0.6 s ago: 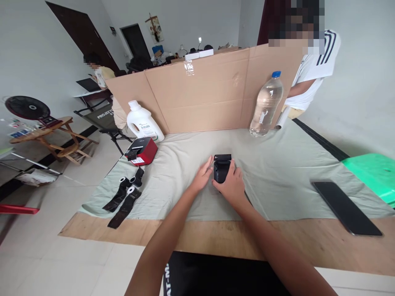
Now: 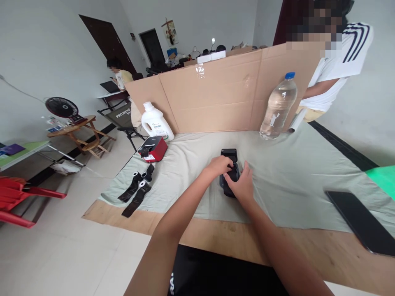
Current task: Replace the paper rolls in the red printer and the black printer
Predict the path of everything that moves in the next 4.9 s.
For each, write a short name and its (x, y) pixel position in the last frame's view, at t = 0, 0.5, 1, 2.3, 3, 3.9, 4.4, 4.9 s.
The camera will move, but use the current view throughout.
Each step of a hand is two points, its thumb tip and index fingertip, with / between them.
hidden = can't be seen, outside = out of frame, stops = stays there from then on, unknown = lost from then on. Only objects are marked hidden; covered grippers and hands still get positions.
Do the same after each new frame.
black paper roll with white core: (138, 197) (138, 197) (138, 197) (219, 172) (225, 175) (227, 174) (228, 178) (227, 180)
black paper roll with white core: hidden (232, 169) (160, 173) stops
left hand: (229, 170)/(234, 169) (221, 164)/(224, 156) (158, 178)/(154, 176) (221, 178)/(211, 166) (230, 185)/(221, 172) (226, 187)/(232, 182) (224, 190)/(231, 187) (225, 191)/(231, 187)
right hand: (226, 174)/(245, 161) (258, 167)/(262, 166) (252, 167)/(256, 166) (225, 165)/(223, 166) (231, 165)/(226, 164) (231, 160)/(229, 160) (233, 164)/(229, 163) (227, 169)/(228, 162)

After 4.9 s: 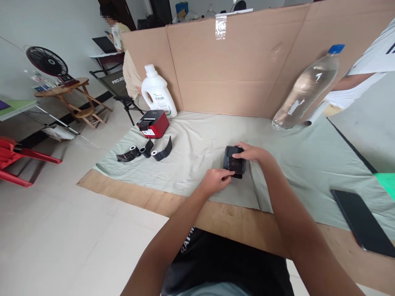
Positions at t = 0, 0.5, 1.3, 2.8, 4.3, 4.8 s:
black portable printer: (235, 160) (232, 157) (299, 157) (302, 160) stops
red printer with black lid: (154, 124) (154, 124) (154, 124) (219, 132) (231, 149) (232, 150)
left hand: (227, 178)/(235, 175) (230, 181)/(238, 175) (238, 192)/(242, 179) (201, 137)/(207, 134) (215, 158)/(218, 152) (213, 156)/(220, 152)
right hand: (232, 156)/(233, 149) (227, 162)/(238, 147) (292, 156)/(306, 146) (214, 148)/(225, 128) (232, 166)/(248, 144) (232, 165)/(250, 143)

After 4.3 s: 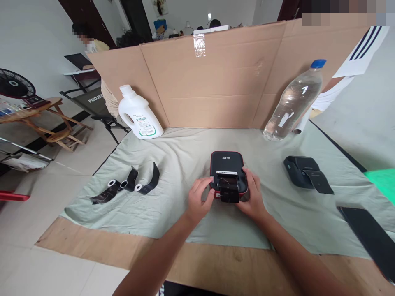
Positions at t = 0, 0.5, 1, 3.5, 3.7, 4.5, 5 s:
black paper roll with white core: (129, 181) (129, 181) (129, 181) (126, 184) (125, 177) (225, 175) (226, 176)
left hand: (211, 188)/(214, 179) (209, 186)/(216, 179) (212, 190)/(219, 183) (223, 193)/(228, 191) (216, 191)/(222, 190) (220, 196)/(223, 186) (221, 192)/(227, 185)
right hand: (231, 193)/(247, 169) (231, 192)/(249, 168) (233, 192)/(246, 168) (126, 189)/(124, 187) (123, 180)/(126, 178) (227, 164)/(228, 164) (230, 164)/(229, 168)

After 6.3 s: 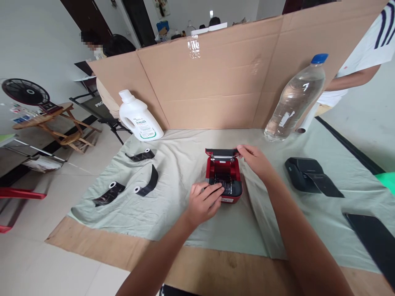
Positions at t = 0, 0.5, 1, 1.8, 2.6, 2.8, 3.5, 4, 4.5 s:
left hand: (218, 195)/(225, 190) (217, 198)/(224, 190) (220, 197)/(224, 190) (218, 198)/(221, 189) (207, 175)/(207, 164) stops
right hand: (236, 147)/(232, 154) (232, 174)/(230, 155) (232, 175)/(229, 158) (231, 177)/(229, 159) (233, 174)/(234, 159) stops

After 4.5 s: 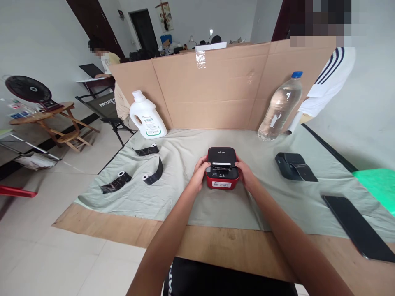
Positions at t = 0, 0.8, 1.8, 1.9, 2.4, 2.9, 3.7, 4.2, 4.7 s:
left hand: (211, 162)/(210, 155) (213, 163)/(211, 153) (212, 162)/(210, 155) (211, 162)/(210, 155) (210, 153)/(212, 151) (227, 175)/(227, 168) (219, 180)/(226, 176) (220, 181)/(224, 173) (211, 162)/(209, 156)
right hand: (234, 163)/(231, 152) (234, 163)/(232, 152) (235, 162)/(233, 151) (235, 161)/(233, 151) (237, 152)/(233, 145) (236, 143)/(230, 142) (234, 159)/(234, 147) (234, 162)/(233, 149) (234, 163)/(234, 149)

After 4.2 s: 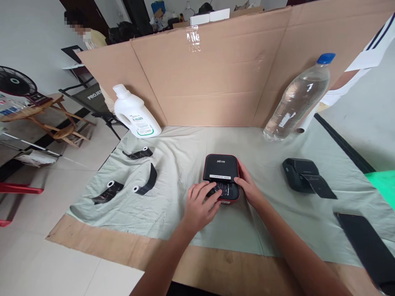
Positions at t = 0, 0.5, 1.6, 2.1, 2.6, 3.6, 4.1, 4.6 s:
red printer with black lid: (222, 177) (221, 177) (220, 178) (220, 180) (189, 167) (194, 174) (142, 141) hidden
black paper roll with white core: (140, 153) (140, 153) (140, 153) (140, 153) (140, 153) (140, 153) (141, 174) (139, 173)
left hand: (216, 200)/(222, 192) (207, 176)/(205, 166) (209, 176)/(209, 166) (206, 181)/(206, 169) (181, 170)/(182, 154) (143, 154)/(146, 147) (140, 174)/(143, 166) (140, 175)/(142, 165)
right hand: (234, 177)/(234, 158) (233, 177)/(235, 158) (232, 177)/(233, 157) (237, 182)/(237, 166) (198, 171)/(210, 149) (212, 169)/(224, 153) (153, 137)/(169, 125) unknown

